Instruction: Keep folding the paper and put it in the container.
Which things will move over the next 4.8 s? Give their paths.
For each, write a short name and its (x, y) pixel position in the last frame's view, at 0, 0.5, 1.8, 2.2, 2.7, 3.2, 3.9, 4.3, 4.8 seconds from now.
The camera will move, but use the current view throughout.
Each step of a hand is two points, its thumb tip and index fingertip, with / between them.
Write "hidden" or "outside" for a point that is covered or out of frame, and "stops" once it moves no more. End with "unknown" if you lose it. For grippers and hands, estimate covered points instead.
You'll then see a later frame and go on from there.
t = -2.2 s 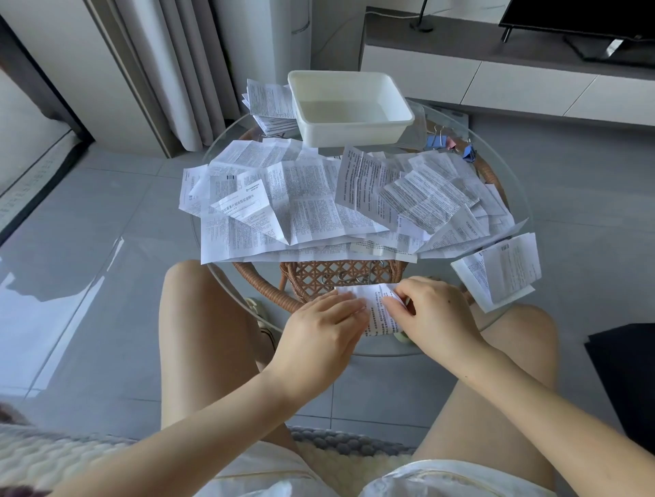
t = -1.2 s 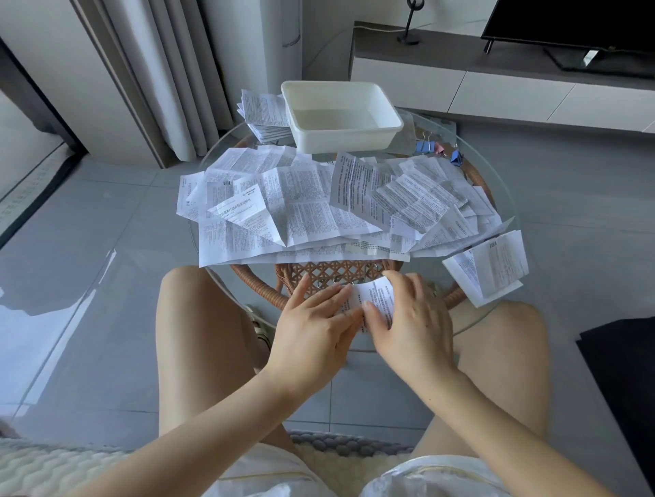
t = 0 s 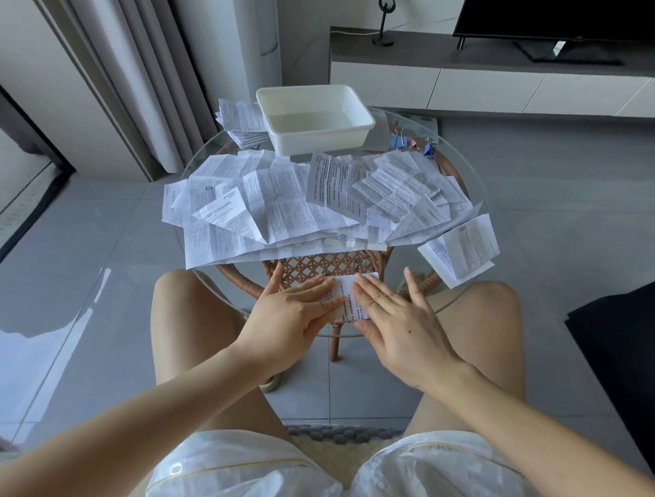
small folded leaflet with bold print: (348, 297) (354, 315) (222, 85) (243, 111) (241, 115) stops
leaflet with blue logo: (336, 185) (336, 185) (336, 185) (336, 185) (336, 185) (336, 185) (364, 103) (362, 230) (328, 266)
left hand: (334, 308)/(342, 297) (329, 340)/(350, 307) (193, 87)/(204, 101) (214, 117)/(219, 122) (220, 120)/(221, 124) (210, 113)/(217, 125) (264, 126)/(268, 139) (275, 213)/(276, 166) (311, 303)/(316, 306)
right hand: (357, 311)/(356, 287) (375, 334)/(372, 306) (279, 113)/(286, 95) (292, 139)/(291, 139) (296, 160)/(289, 152) (306, 144)/(314, 147) (392, 101)/(383, 117) (390, 201)/(384, 209) (378, 242)/(389, 241)

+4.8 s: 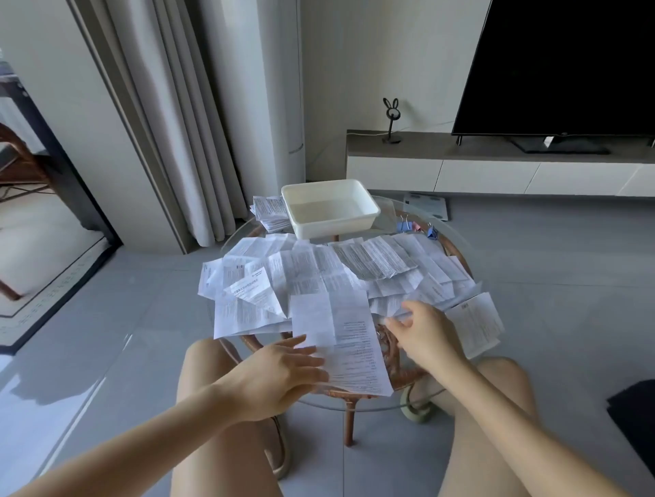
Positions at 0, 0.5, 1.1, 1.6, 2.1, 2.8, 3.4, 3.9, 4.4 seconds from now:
leaflet with blue logo: (340, 338) (340, 342) (353, 358) (353, 356) (365, 361) (367, 358) (369, 360) (365, 359) (357, 360)
left hand: (323, 374)/(327, 377) (311, 357)/(298, 371) (308, 400)/(321, 382) (321, 333)/(321, 345) (361, 363)/(368, 346) (364, 356)/(367, 334) (363, 356)/(365, 337) (363, 368)/(365, 339) (333, 368)/(349, 335)
right hand: (384, 317)/(396, 316) (384, 359)/(400, 384) (388, 331)/(393, 346) (387, 345)/(390, 351) (395, 348)/(397, 346) (398, 346)/(398, 343) (395, 341)/(396, 343) (372, 369)/(371, 340) (386, 377)/(373, 337)

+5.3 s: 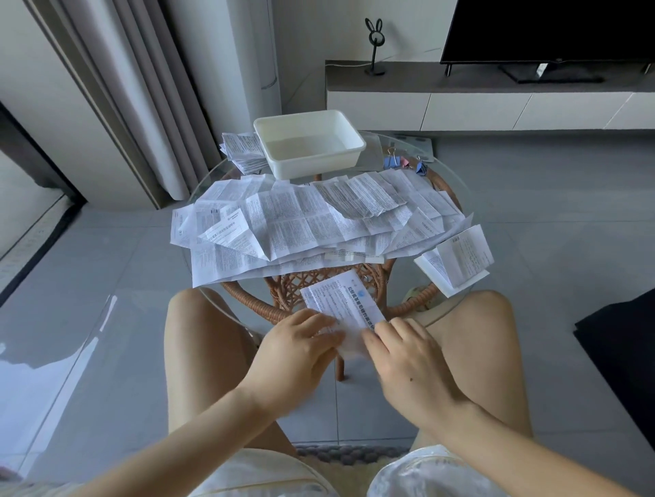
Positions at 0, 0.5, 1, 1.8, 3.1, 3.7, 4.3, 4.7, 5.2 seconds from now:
leaflet with blue logo: (344, 307) (349, 310) (347, 306) (347, 304) (369, 333) (426, 265) (409, 273) stops
creased leaflet with dense print: (358, 196) (358, 196) (358, 196) (358, 196) (358, 196) (358, 196) (358, 196) (359, 190) (328, 268)
loosely folded white leaflets: (455, 260) (455, 260) (455, 260) (455, 260) (449, 268) (419, 298) (399, 281) stops
left hand: (339, 350)/(343, 338) (327, 313)/(318, 324) (323, 309)/(321, 301) (320, 307)/(320, 301) (344, 346)/(332, 313) (380, 292)/(395, 290) (407, 261)/(402, 267) (296, 215)/(304, 215) (279, 254)/(277, 234)
right hand: (387, 343)/(369, 334) (370, 310)/(383, 323) (378, 310)/(393, 319) (372, 312)/(386, 309) (435, 311)/(443, 282) (462, 315)/(431, 265) (398, 221)/(395, 208) (361, 208)/(347, 206) (344, 218)/(337, 223)

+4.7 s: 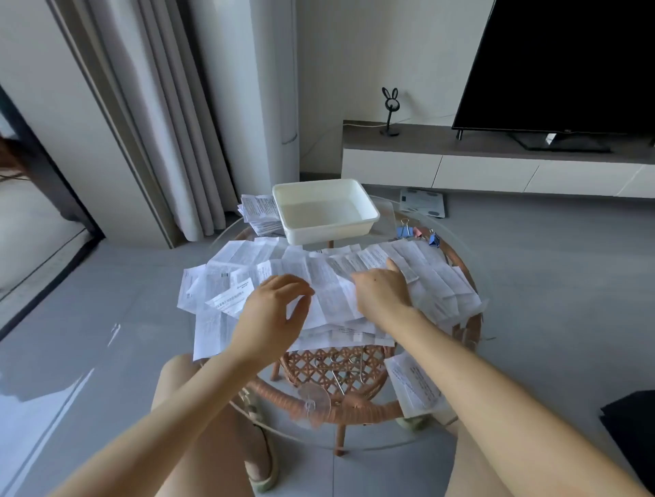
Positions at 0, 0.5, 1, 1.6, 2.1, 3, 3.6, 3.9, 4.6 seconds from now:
creased leaflet with dense print: (370, 262) (333, 359) (321, 384) (314, 387) (318, 389) (319, 389) (317, 391) (318, 394) (327, 401)
left hand: (305, 294)/(312, 294) (283, 343)/(283, 322) (276, 398)/(302, 394) (281, 394)/(272, 369) (291, 397)/(297, 397) (291, 431)/(319, 400) (293, 434)/(325, 406) (288, 435)/(322, 413) (307, 416)/(298, 421)
right hand: (372, 285)/(357, 279) (354, 308)/(346, 315) (339, 346)/(346, 312) (326, 369)/(332, 369) (335, 373)/(337, 372) (330, 363)/(337, 357) (357, 408)/(350, 371) (365, 419)/(343, 384) (332, 418)/(345, 425)

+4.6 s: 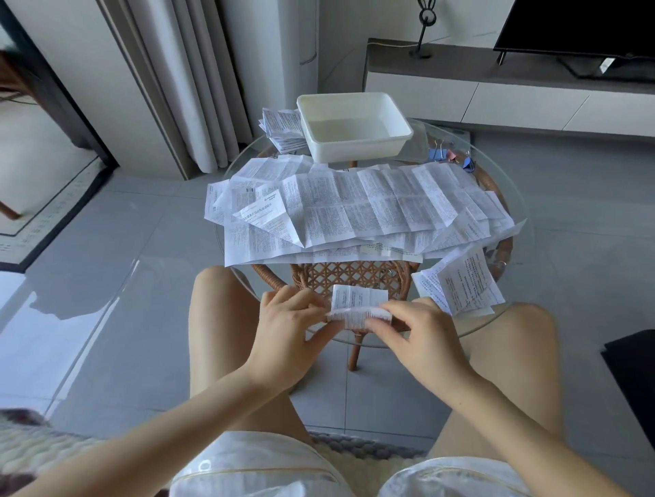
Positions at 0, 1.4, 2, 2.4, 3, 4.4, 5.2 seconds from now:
creased leaflet with dense print: (358, 306) (455, 271) (469, 281) (579, 249) (563, 295) (484, 320) (477, 272)
left hand: (341, 316)/(331, 322) (424, 254)/(416, 264) (438, 260)/(430, 268) (465, 266)/(463, 263) (489, 292)/(459, 288) (461, 287)/(450, 298) (357, 239)/(360, 225)
right hand: (366, 316)/(376, 326) (483, 259)/(482, 259) (487, 283)/(489, 286) (609, 258)/(616, 259) (590, 276)/(590, 279) (509, 327)/(495, 326) (485, 255)/(455, 253)

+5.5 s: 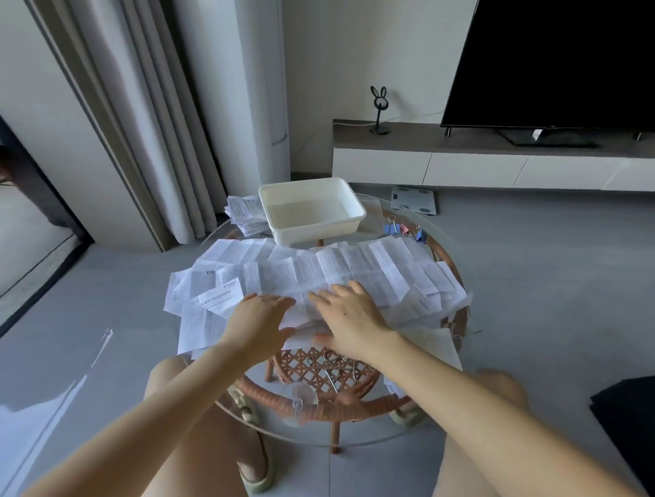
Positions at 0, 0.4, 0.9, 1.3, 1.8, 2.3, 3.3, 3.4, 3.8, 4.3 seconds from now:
large leaflet with folded corner: (220, 298) (220, 298) (220, 298) (213, 295) (250, 300) (294, 319) (318, 362) (319, 363) stops
left hand: (297, 320)/(297, 289) (294, 328)/(292, 284) (276, 314)/(277, 306) (219, 298)/(220, 302) (235, 290)/(236, 289) (231, 262)/(242, 285) (223, 325)/(229, 329) (231, 312)/(232, 309) (246, 301)/(237, 293) (241, 302)/(233, 302)
right hand: (311, 331)/(309, 286) (297, 331)/(301, 290) (317, 312)/(308, 308) (291, 324)/(299, 300) (261, 326)/(273, 284) (304, 341)/(292, 322) (317, 338)/(318, 324) (314, 336)/(318, 324) (296, 327)/(308, 328) (314, 309)/(325, 314)

